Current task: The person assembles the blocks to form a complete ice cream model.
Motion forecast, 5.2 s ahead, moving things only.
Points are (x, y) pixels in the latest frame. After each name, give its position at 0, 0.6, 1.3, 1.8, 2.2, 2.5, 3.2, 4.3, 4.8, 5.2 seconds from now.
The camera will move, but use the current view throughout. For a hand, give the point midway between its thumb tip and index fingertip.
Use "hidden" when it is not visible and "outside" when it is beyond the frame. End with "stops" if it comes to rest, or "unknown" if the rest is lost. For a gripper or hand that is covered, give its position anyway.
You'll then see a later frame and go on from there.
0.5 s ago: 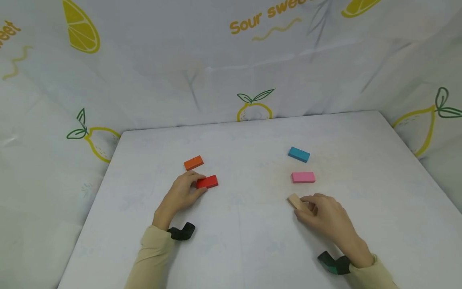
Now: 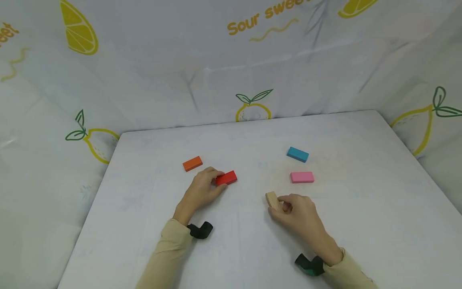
red block: (226, 178) (250, 180) (250, 181) (251, 182) (251, 185) stops
plain wooden block: (274, 203) (256, 203) stops
left hand: (231, 182) (254, 183) (253, 182) (251, 185) (252, 187) (252, 188) (252, 188) (243, 177) (190, 155) (192, 158)
right hand: (280, 207) (259, 208) (255, 207) (257, 205) (256, 204) (256, 204) (267, 196) (264, 187) stops

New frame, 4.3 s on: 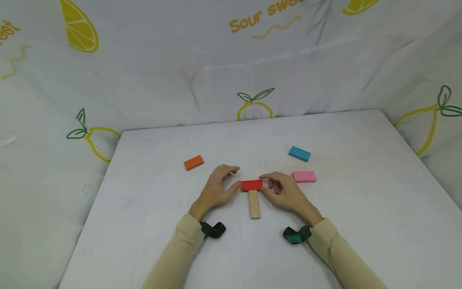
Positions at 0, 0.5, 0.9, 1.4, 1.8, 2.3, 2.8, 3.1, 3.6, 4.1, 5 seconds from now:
orange block: (193, 163) (193, 163) (193, 163) (194, 162) (194, 162) (218, 165) (233, 168) (236, 171) (236, 175) stops
left hand: (245, 176) (191, 154) (193, 157) (197, 162) (198, 163) (221, 166) (238, 170) (240, 172) (240, 176) stops

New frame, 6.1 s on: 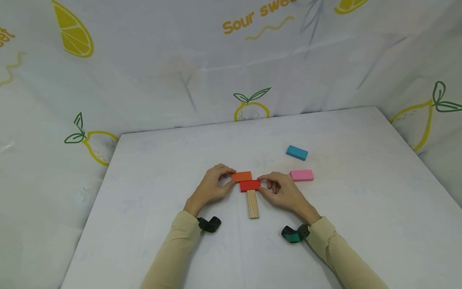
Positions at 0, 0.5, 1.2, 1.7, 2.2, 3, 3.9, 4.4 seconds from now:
right hand: (263, 187) (263, 187) (265, 186) (265, 186) (265, 185) (264, 185) (280, 189) (305, 183)

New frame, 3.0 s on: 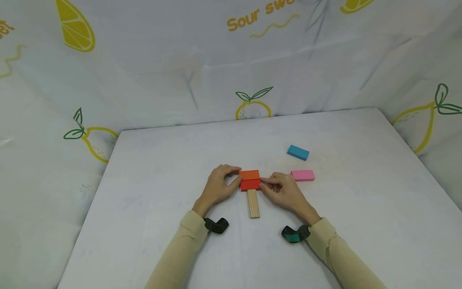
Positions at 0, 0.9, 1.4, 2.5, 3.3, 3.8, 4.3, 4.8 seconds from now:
pink block: (303, 175) (303, 175) (303, 175) (303, 175) (301, 174) (299, 175) (297, 173) (291, 171)
right hand: (265, 185) (281, 188) (307, 183) (316, 176) (315, 177) (312, 176) (309, 175) (303, 172)

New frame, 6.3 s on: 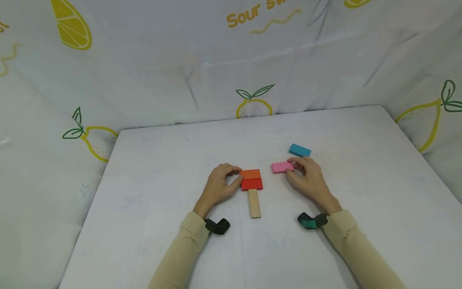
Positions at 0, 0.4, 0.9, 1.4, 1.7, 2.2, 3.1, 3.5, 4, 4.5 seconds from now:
pink block: (282, 167) (280, 166) (276, 166) (270, 165) (269, 164) (266, 164) (262, 165) (259, 165) stops
right hand: (294, 167) (291, 167) (287, 165) (281, 165) (279, 164) (276, 164) (272, 165) stops

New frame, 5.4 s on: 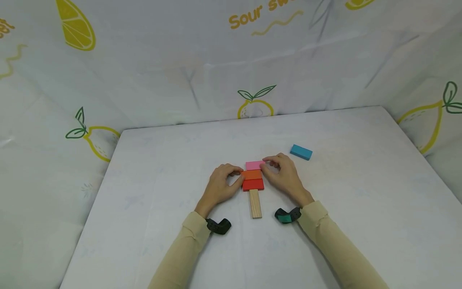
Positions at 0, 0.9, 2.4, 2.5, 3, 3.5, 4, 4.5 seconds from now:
left hand: (248, 175) (247, 175) (247, 176) (248, 176) (248, 176) (248, 175) (245, 166) (247, 167)

